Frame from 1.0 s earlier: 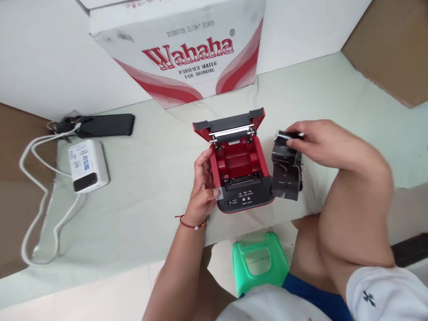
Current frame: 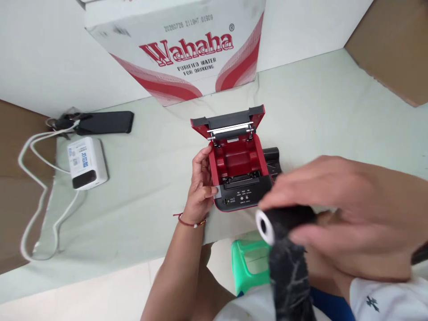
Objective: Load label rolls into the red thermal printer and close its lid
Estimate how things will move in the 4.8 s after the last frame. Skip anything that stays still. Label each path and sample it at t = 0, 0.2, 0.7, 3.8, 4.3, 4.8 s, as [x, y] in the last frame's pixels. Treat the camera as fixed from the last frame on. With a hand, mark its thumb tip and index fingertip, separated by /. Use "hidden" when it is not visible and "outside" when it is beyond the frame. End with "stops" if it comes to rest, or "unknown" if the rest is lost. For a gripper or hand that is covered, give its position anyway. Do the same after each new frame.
black label roll: [260, 164] [242, 176] [235, 167] [241, 195] [241, 195] [234, 164]
left hand: [218, 194]/[208, 149] [219, 194]/[208, 149] [220, 194]/[210, 149] [220, 196]/[193, 146] [223, 192]/[195, 150] [220, 191]/[207, 154]

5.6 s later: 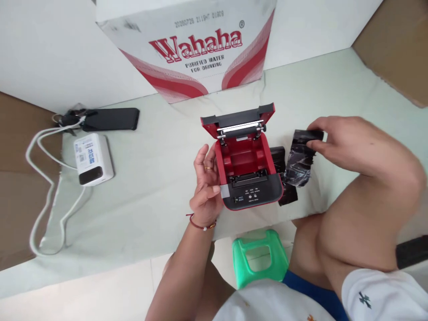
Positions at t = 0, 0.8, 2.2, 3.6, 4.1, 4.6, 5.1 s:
black label roll: [278, 156] [295, 173] [257, 196] [257, 196] [257, 196] [257, 196] [243, 165]
black label roll: [308, 139] [298, 146] stops
left hand: [220, 188]/[207, 146] [218, 171]/[212, 147] [193, 167]/[192, 131] [225, 179]/[212, 139] [232, 196]/[205, 139] [231, 193]/[209, 143] [230, 193]/[217, 145]
right hand: [314, 138]/[308, 138] [298, 173]/[284, 174] [289, 108]/[270, 86] [282, 173]/[269, 178] unknown

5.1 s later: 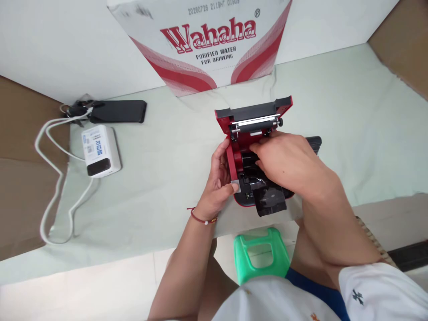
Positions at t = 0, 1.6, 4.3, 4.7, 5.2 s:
black label roll: [253, 161] [298, 201] stops
black label roll: [314, 144] [321, 160] [263, 185] stops
left hand: [240, 189]/[228, 140] [231, 166]/[224, 139] [237, 175]/[215, 134] [237, 174]/[217, 137] [238, 174]/[218, 133]
right hand: [265, 154]/[258, 160] [324, 170]/[313, 170] [284, 205]/[277, 209] [279, 168]/[268, 174] [274, 158]/[303, 160]

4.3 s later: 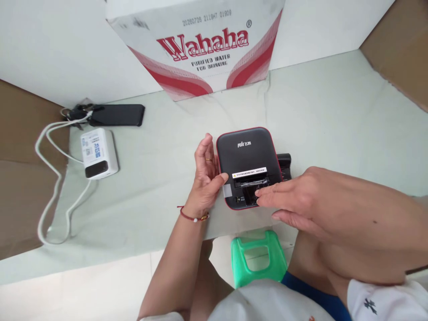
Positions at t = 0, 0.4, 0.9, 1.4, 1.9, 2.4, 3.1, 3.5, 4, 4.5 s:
black label roll: [252, 190] [252, 190] [252, 190] [252, 190] [252, 190] [244, 165] [244, 162] [244, 163] [246, 160] [304, 148]
left hand: [229, 178]/[208, 138] [229, 177]/[210, 140] [230, 177]/[211, 136] [231, 192]/[212, 134] [231, 193]/[211, 138] [229, 190]/[218, 140] [230, 190]/[218, 141] [229, 190]/[218, 140] [228, 189]/[217, 140] [219, 163]/[213, 149]
right hand: [273, 208]/[267, 211] [267, 172]/[257, 177] [265, 161]/[293, 163] [272, 153]/[275, 158] [271, 205]/[257, 212] [252, 155]/[243, 162] [256, 158]/[249, 159] [256, 155]/[251, 162] [256, 162]/[245, 156] [310, 148]/[302, 147]

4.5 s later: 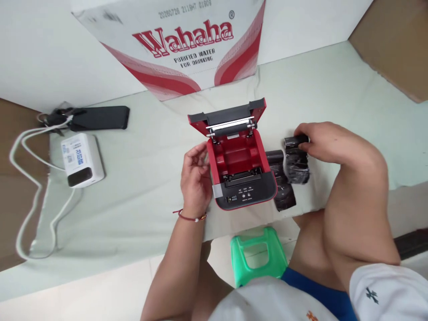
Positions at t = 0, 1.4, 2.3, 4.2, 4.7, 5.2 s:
black label roll: [276, 160] [237, 161] [248, 194] stops
left hand: [210, 164]/[202, 149] [213, 167]/[210, 169] [173, 154]/[176, 126] [224, 193]/[198, 134] [224, 193]/[196, 138] [221, 195]/[203, 139]
right hand: [302, 144]/[295, 143] [251, 155]/[239, 153] [266, 111]/[253, 88] unknown

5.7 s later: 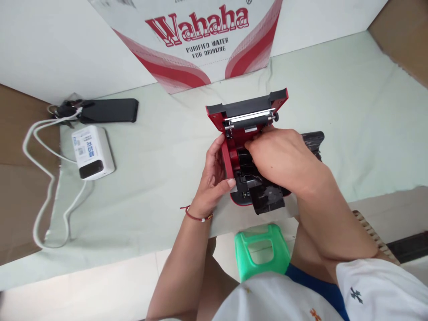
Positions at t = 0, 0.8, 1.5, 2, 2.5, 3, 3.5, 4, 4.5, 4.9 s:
black label roll: [249, 160] [296, 142] [290, 150] stops
black label roll: [313, 140] [313, 140] [326, 155] [267, 162] [249, 156] [260, 184] stops
left hand: [236, 185]/[224, 136] [233, 180]/[220, 133] [233, 177]/[220, 133] [235, 180]/[223, 133] [235, 181]/[210, 129] [234, 183]/[206, 123] [213, 161]/[199, 111] [233, 162]/[225, 144] [233, 170]/[202, 122] [234, 173]/[217, 129]
right hand: [261, 149]/[254, 158] [300, 143]/[289, 143] [318, 160]/[309, 158] [265, 166]/[254, 161] [256, 154]/[244, 150] [279, 189]/[257, 197] [293, 202]/[272, 212] [294, 207]/[278, 216] [271, 146]/[289, 150] [271, 157]/[298, 155]

